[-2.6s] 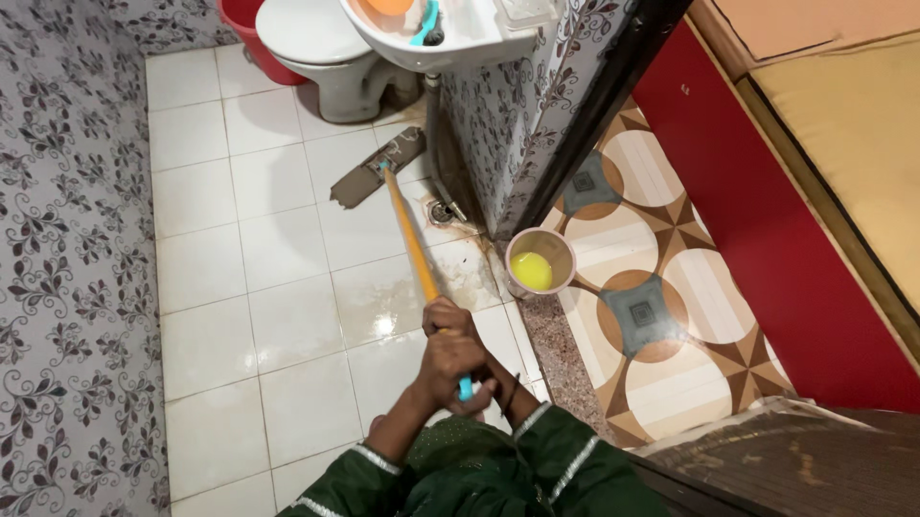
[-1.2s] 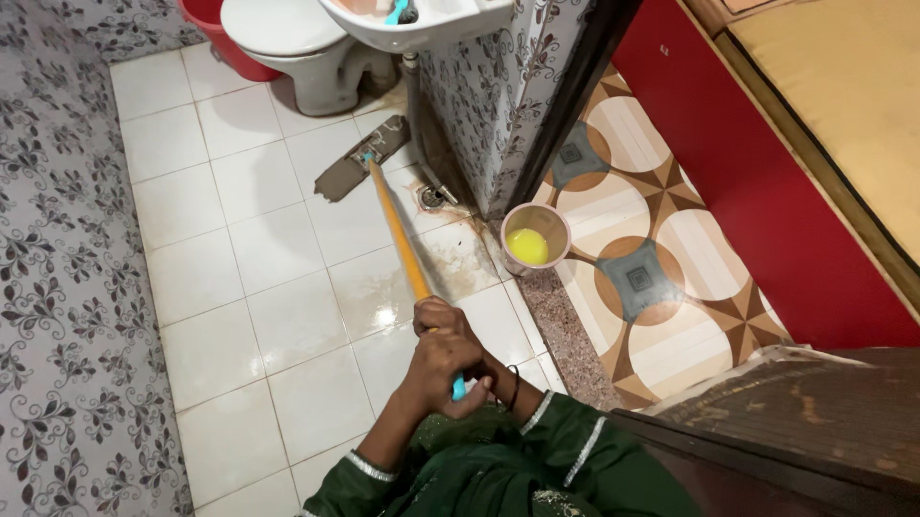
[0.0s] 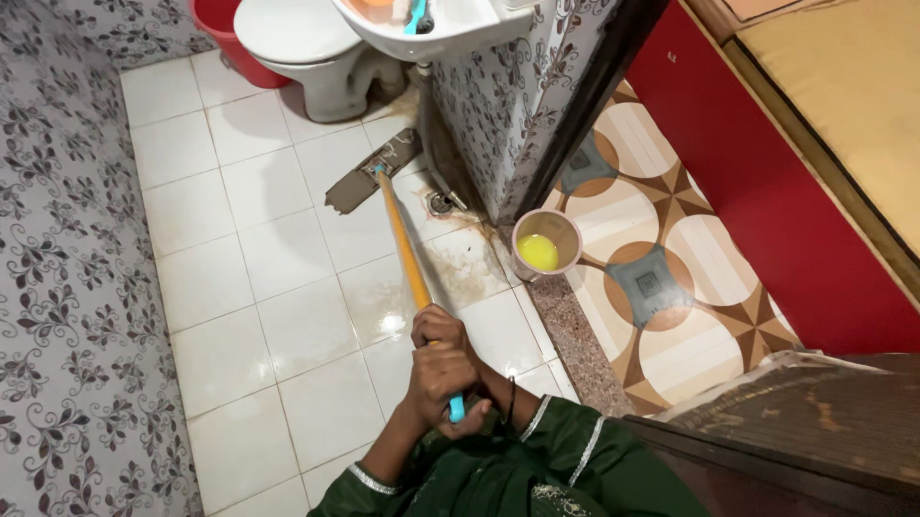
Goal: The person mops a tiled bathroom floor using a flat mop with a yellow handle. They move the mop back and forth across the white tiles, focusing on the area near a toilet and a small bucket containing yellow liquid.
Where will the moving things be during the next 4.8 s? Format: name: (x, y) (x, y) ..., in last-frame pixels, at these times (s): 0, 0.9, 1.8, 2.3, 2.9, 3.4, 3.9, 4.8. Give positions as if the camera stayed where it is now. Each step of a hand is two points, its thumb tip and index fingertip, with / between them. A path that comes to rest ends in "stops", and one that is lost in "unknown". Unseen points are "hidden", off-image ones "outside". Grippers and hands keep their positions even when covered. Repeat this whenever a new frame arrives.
flat mop with yellow handle: (401, 240) (398, 237) (397, 233) (394, 221) (389, 231) (390, 239) (373, 193) (374, 216)
left hand: (486, 400)/(465, 389) (477, 389)/(457, 382) (469, 386)/(454, 380) (464, 366)/(454, 364) (477, 370)/(456, 365) (480, 387)/(469, 381) (446, 317)/(436, 309) (445, 344)/(435, 342)
right hand: (412, 350)/(427, 344) (410, 336)/(422, 332) (410, 338)/(418, 334) (416, 333)/(426, 325) (411, 328)/(423, 323) (419, 343)/(431, 337) (390, 273)/(407, 279) (390, 316)/(404, 313)

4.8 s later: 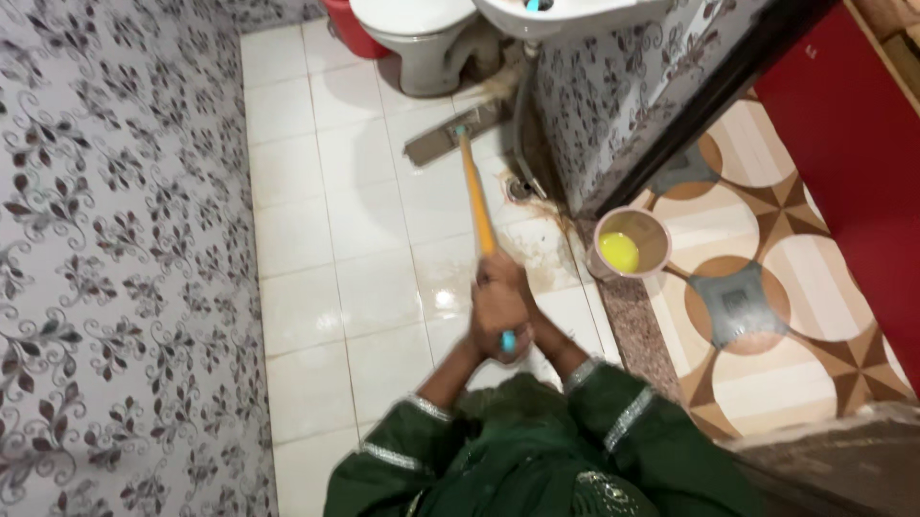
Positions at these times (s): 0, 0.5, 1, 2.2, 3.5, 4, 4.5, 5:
flat mop with yellow handle: (476, 198) (482, 221) (482, 203) (492, 216) (488, 208) (497, 229) (494, 205) (503, 232)
left hand: (533, 336)/(522, 332) (541, 386)/(530, 376) (531, 341)/(525, 337) (544, 381)/(548, 372) (530, 370)/(525, 344) (554, 403)/(544, 378) (552, 358)/(541, 338) (578, 424)/(558, 390)
right hand: (478, 299)/(492, 298) (483, 326)/(493, 321) (484, 300)/(495, 296) (495, 332)/(503, 324) (480, 298)/(491, 296) (494, 325)/(510, 324) (495, 297)/(511, 297) (504, 332)/(522, 334)

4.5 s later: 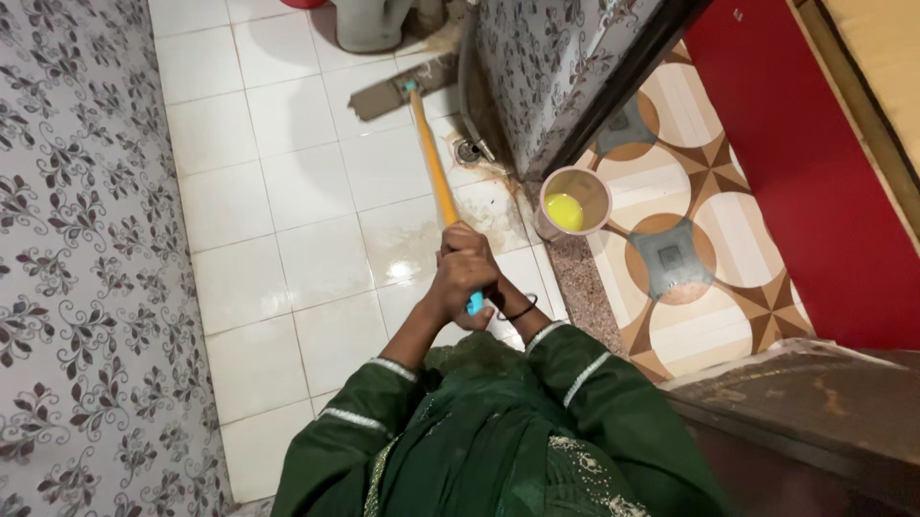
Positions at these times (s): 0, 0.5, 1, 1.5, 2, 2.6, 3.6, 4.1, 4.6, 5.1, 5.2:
flat mop with yellow handle: (433, 158) (440, 183) (434, 158) (441, 192) (432, 156) (446, 184) (432, 150) (421, 160) (400, 135) (373, 188) (375, 185)
left hand: (494, 310)/(483, 292) (516, 369)/(498, 338) (499, 317)/(492, 297) (518, 387)/(496, 349) (496, 306)/(491, 290) (531, 370)/(508, 336) (505, 312)/(493, 287) (497, 327)/(496, 303) (471, 294)/(462, 269) (465, 431)/(456, 368) (458, 434)/(445, 362)
right hand: (438, 255)/(454, 253) (446, 286)/(464, 287) (444, 266)/(459, 263) (442, 295)/(460, 296) (440, 255)/(454, 254) (454, 284)/(469, 288) (438, 244)/(455, 249) (440, 262)/(457, 264) (411, 231)/(425, 234) (396, 316)/(413, 308) (394, 318)/(412, 312)

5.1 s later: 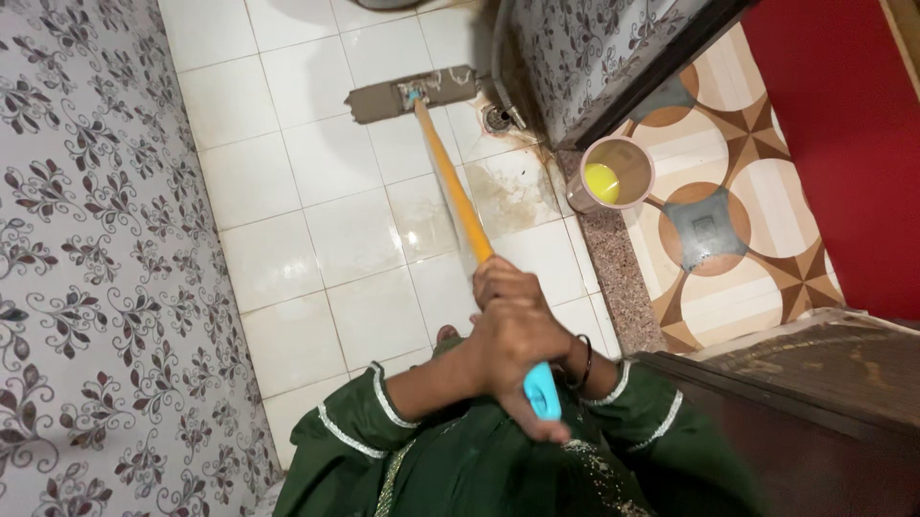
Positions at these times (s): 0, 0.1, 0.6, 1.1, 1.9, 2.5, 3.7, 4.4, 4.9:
flat mop with yellow handle: (450, 181) (448, 177) (426, 129) (427, 142) (438, 158) (453, 171) (449, 147) (465, 169) (463, 152)
left hand: (561, 433)/(546, 368) (547, 432)/(528, 360) (493, 314)/(488, 282) (501, 325)/(484, 274) (519, 344)/(503, 290) (533, 354)/(512, 311) (532, 321)/(510, 278) (559, 367)/(535, 312) (554, 328)/(535, 293)
right hand: (470, 311)/(488, 304) (466, 312)/(485, 307) (440, 238)/(454, 238) (439, 237)/(457, 238) (447, 252)/(462, 250) (458, 268)/(473, 266) (458, 244)/(476, 243) (474, 268)/(491, 270) (481, 257)/(498, 258)

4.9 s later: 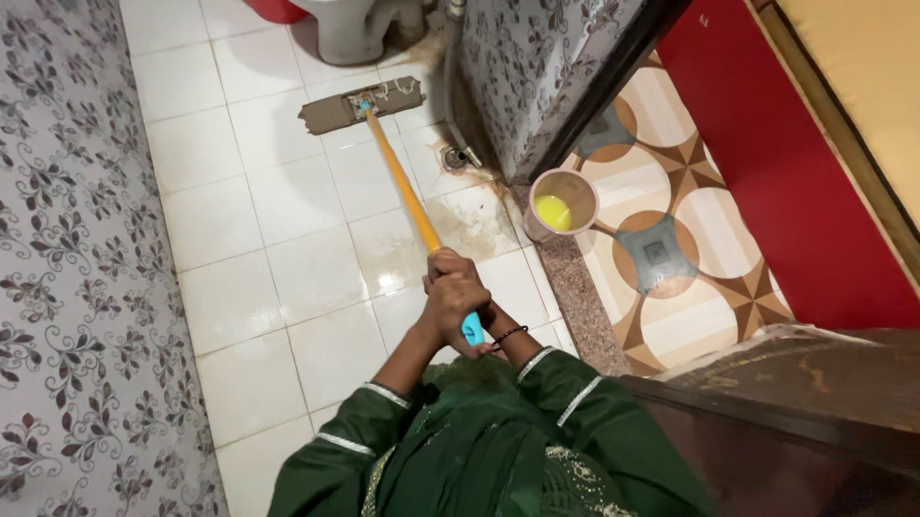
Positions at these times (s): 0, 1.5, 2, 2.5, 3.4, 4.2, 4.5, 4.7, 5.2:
flat mop with yellow handle: (401, 182) (399, 175) (401, 197) (395, 169) (394, 164) (388, 182) (387, 199) (386, 192) (376, 181)
left hand: (496, 345)/(478, 313) (488, 328)/(473, 298) (487, 378)/(471, 332) (473, 324)/(460, 294) (475, 318)/(459, 287) (470, 351)/(459, 317) (493, 407)/(468, 347) (490, 380)/(467, 326) (463, 343)/(461, 302)
right hand: (427, 283)/(443, 282) (425, 268)/(439, 267) (416, 294)/(432, 291) (416, 266)/(428, 263) (418, 263)/(425, 261) (408, 284)/(424, 283) (406, 293)/(429, 299) (406, 279)/(429, 282) (399, 283)/(413, 272)

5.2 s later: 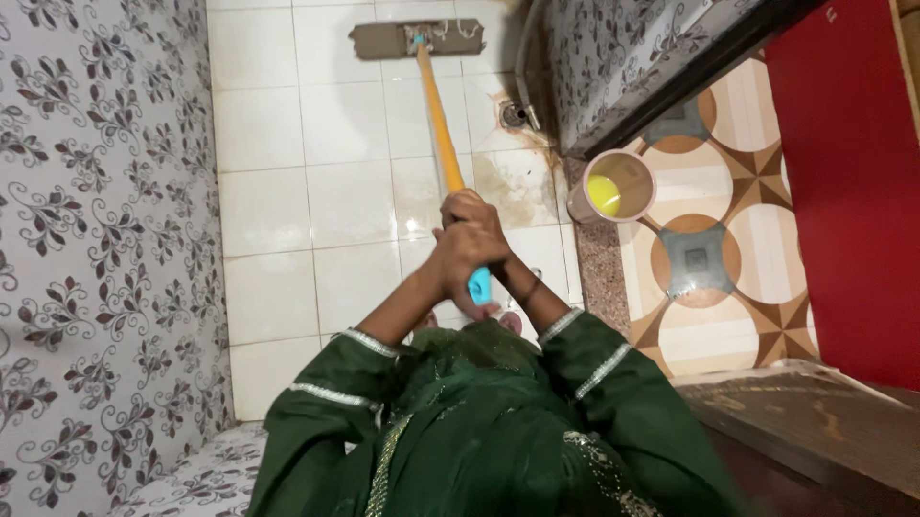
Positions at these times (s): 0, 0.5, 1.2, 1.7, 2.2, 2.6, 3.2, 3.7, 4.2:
flat mop with yellow handle: (438, 119) (438, 136) (432, 157) (423, 115) (431, 140) (420, 110) (429, 129) (418, 134) (406, 110)
left hand: (490, 307)/(498, 265) (532, 341)/(519, 290) (540, 414)/(518, 340) (503, 292)/(499, 262) (542, 337)/(520, 290) (499, 281)/(496, 256) (545, 321)/(527, 273) (524, 333)/(507, 296) (507, 282)/(491, 246)
right hand: (437, 232)/(454, 223) (454, 230)/(473, 240) (439, 281)/(471, 277) (446, 226)/(460, 225) (450, 235)/(470, 236) (442, 216)/(453, 218) (458, 227)/(476, 227) (448, 249)/(465, 247) (436, 211)/(450, 206)

